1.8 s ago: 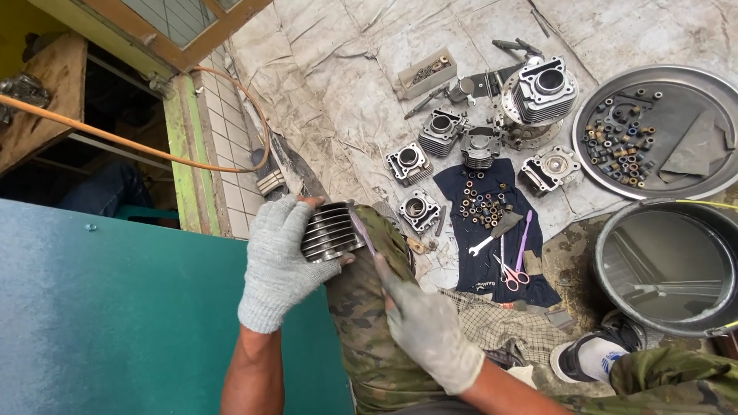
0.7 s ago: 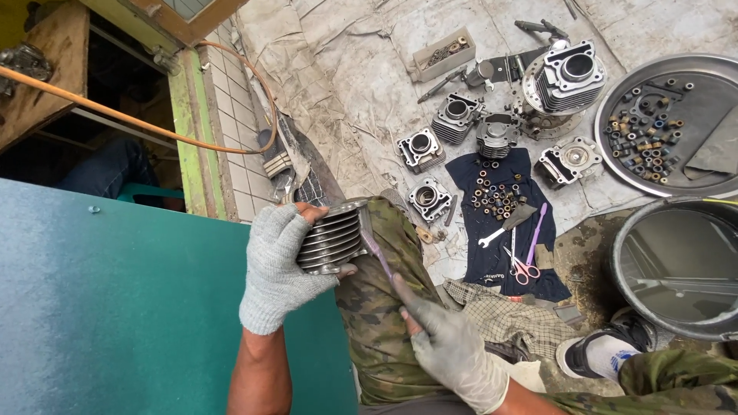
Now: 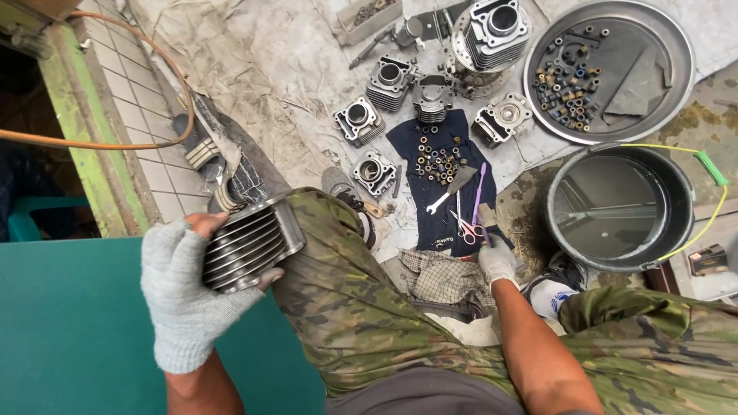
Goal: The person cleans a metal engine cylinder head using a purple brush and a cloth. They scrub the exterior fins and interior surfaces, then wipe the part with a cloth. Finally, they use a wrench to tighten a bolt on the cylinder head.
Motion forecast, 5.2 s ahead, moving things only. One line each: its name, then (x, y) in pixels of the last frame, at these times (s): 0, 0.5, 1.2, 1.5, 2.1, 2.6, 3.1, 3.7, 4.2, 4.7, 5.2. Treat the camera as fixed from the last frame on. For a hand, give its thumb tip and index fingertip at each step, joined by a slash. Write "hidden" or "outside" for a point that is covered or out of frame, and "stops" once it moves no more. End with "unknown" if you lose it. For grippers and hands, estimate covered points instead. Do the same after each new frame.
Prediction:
finned metal engine cylinder: (250, 246) (254, 244) (231, 249) (227, 255) (246, 239) (255, 235) (251, 239) (245, 244) (251, 240) stops
dirty purple toothbrush: (466, 225) (439, 231) stops
small gray abrasive cloth: hidden hidden (510, 256) (510, 265) (508, 258) (469, 212) (295, 215) (295, 215) (300, 213) (298, 213) (295, 209)
left hand: (275, 268)/(220, 217) (276, 273)/(213, 218) (199, 218)/(235, 243) (186, 228)/(182, 240) (267, 264)/(205, 213) (289, 258)/(227, 203) (282, 260)/(229, 205) (278, 265)/(222, 212) (285, 262)/(230, 206) stops
right hand: (485, 242)/(484, 236) (467, 235)/(470, 231) (523, 251)/(519, 244) (517, 261)/(513, 252) (513, 262)/(509, 264) (477, 209)/(468, 204) (309, 214)/(296, 201) (298, 228)/(294, 214) (293, 214)/(297, 198) (291, 213)/(295, 211) (283, 210)/(292, 217)

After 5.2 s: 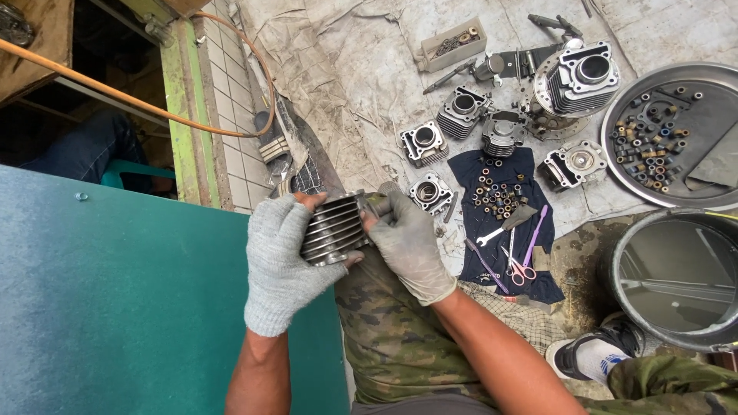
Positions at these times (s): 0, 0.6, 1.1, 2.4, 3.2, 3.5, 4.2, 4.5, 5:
small gray abrasive cloth: (369, 212) (372, 214) (392, 214) (379, 218) (373, 213) (374, 213) (380, 217) (378, 217) (373, 223)
left hand: (358, 252)/(326, 197) (360, 255)/(333, 195) (359, 254)/(332, 187) (363, 256)/(338, 187) (361, 258)/(333, 190) (361, 255)/(337, 190) (366, 254)/(340, 186) (367, 257)/(343, 190) (358, 258)/(336, 192)
right hand: (359, 211)/(366, 219) (362, 217)/(369, 223) (379, 214)/(378, 205) (375, 224)/(370, 208) (376, 215)/(365, 208) (377, 217)/(369, 210) (370, 211)/(373, 204) (363, 214)/(371, 209) (357, 219)/(366, 224)

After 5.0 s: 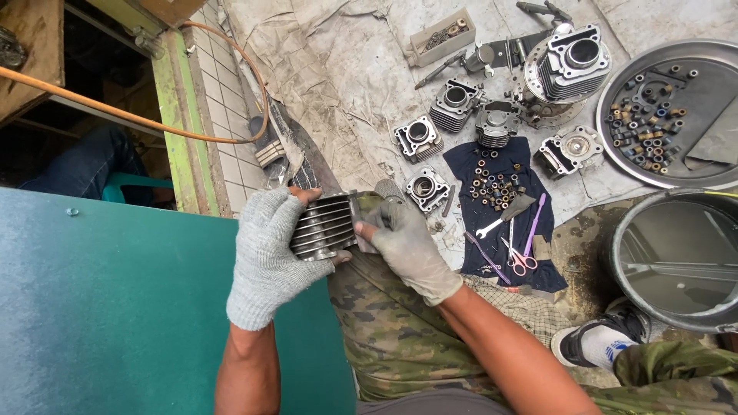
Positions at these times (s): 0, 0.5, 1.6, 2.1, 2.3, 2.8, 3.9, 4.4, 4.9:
finned metal engine cylinder: (324, 225) (330, 224) (339, 226) (344, 227) (361, 229) (450, 272) (581, 242) (561, 228) (555, 215)
small gray abrasive cloth: (364, 221) (369, 211) (370, 213) (376, 214) (383, 212) (456, 227) (582, 242) (581, 238) (553, 231)
left hand: (351, 256)/(324, 192) (354, 256)/(328, 189) (364, 255)/(340, 191) (365, 256)/(345, 195) (377, 259)/(364, 196) (449, 296)/(451, 243) (585, 287)/(611, 210) (548, 269)/(599, 197) (545, 263)/(591, 185)
right hand: (349, 219)/(358, 223) (355, 206)/(368, 212) (358, 206)/(364, 213) (367, 208)/(374, 215) (377, 206)/(384, 212) (447, 224)/(454, 234) (571, 235)/(573, 242) (565, 229)/(565, 243) (544, 219)/(547, 229)

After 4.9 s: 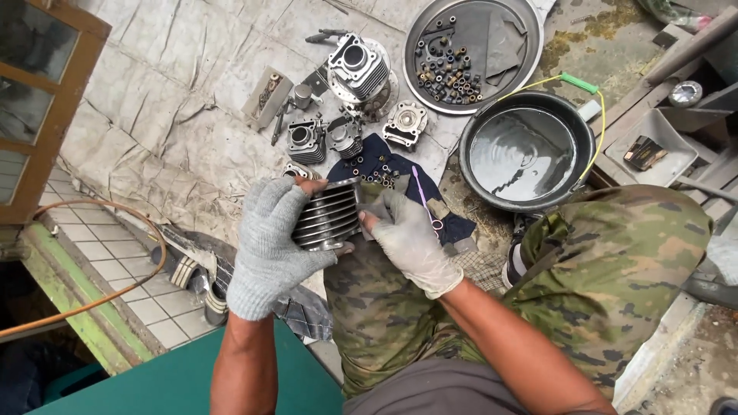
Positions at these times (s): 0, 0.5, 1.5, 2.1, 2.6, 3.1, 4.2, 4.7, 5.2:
finned metal engine cylinder: (329, 214) (326, 219) (314, 227) (324, 223) (313, 249) (318, 273) (318, 260) (339, 248) (332, 253)
small gray abrasive cloth: (370, 214) (370, 199) (368, 212) (368, 212) (403, 205) (378, 241) (412, 234) (387, 185) (378, 179)
left hand: (355, 249)/(329, 182) (350, 250)/(324, 187) (340, 261)/(307, 198) (349, 256)/(317, 198) (322, 297)/(288, 235) (333, 314)/(284, 252) (327, 302)/(265, 240) (302, 249)/(290, 221) (352, 285)/(282, 230)
right hand: (358, 210)/(366, 216) (355, 203)/(360, 208) (346, 207)/(351, 209) (348, 210)/(354, 213) (400, 207)/(400, 195) (371, 299)/(361, 244) (411, 242)/(404, 232) (377, 202)/(367, 194) (361, 196)/(358, 187)

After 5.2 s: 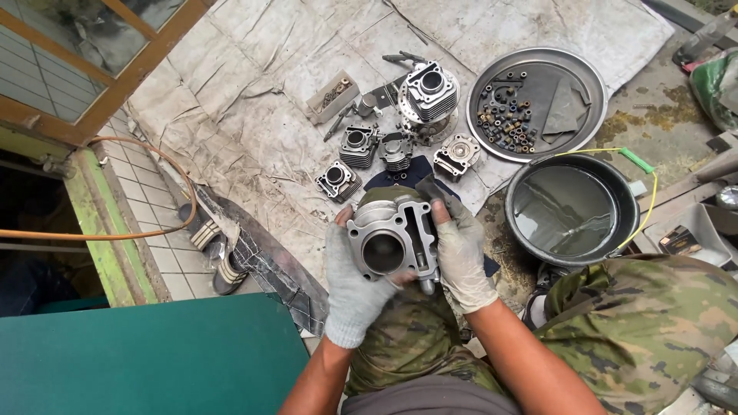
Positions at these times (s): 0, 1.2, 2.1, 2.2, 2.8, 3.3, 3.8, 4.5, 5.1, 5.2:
finned metal engine cylinder: (392, 240) (366, 246) (312, 257) (306, 260) (330, 238) (339, 226) (342, 240) (335, 255) (331, 249) (330, 260)
small gray abrasive cloth: (431, 191) (497, 216) (449, 204) stops
steel ring wrench: hidden (437, 238) (437, 238) (437, 238) (436, 237) (438, 228) (440, 233) (418, 204) (377, 246) (373, 247)
left hand: (409, 272)/(352, 207) (395, 271)/(322, 213) (303, 264)/(268, 244) (298, 268)/(264, 248) (321, 245)/(288, 222) (328, 230)/(296, 210) (336, 245)/(302, 222) (351, 298)/(298, 225) (342, 283)/(288, 227) (329, 276)/(301, 224)
right hand: (430, 196)/(427, 188) (502, 214)/(505, 204) (447, 229)/(460, 226) (448, 241)/(449, 241) (434, 249)/(441, 242) (440, 237)/(440, 236) (444, 237)/(450, 239) (422, 219)/(421, 212) (363, 261)/(366, 236) (364, 266)/(371, 244)

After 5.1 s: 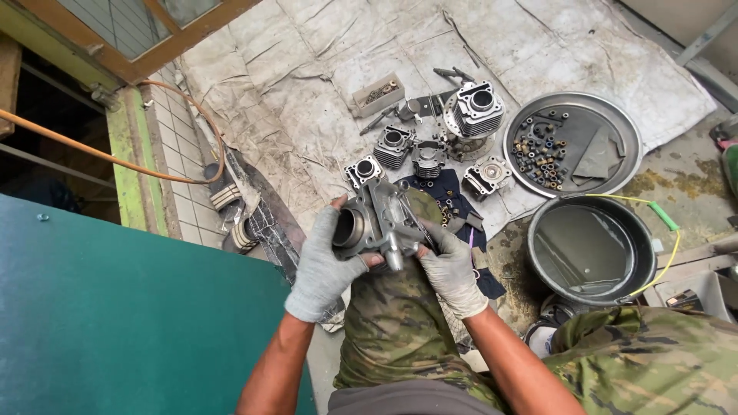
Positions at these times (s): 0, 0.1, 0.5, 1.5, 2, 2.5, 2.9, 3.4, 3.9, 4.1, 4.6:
finned metal engine cylinder: (376, 222) (376, 231) (393, 239) (407, 239) (410, 243) (413, 241) (420, 243) (416, 227) (416, 229) (414, 228) (425, 243)
steel ring wrench: (422, 229) (423, 227) (440, 242) (491, 232) (490, 224) (488, 220) (490, 220) (483, 194) (484, 190) (494, 218) (497, 230)
left hand: (381, 256)/(342, 193) (377, 243)/(356, 192) (392, 223)/(377, 201) (427, 272)/(417, 211) (433, 275)/(422, 212) (444, 272)/(418, 211) (442, 275)/(425, 212) (437, 262)/(416, 199) (432, 263)/(425, 201) (434, 260)/(423, 200) (446, 273)/(432, 206)
right hand: (403, 242)/(410, 220) (406, 245)/(416, 226) (430, 262)/(440, 249) (516, 255)/(507, 225) (535, 241)/(492, 208) (506, 237)/(482, 208) (487, 230)/(481, 205) (471, 202)/(489, 194) (477, 201)/(468, 185) (485, 235)/(478, 204) (478, 238)/(482, 229)

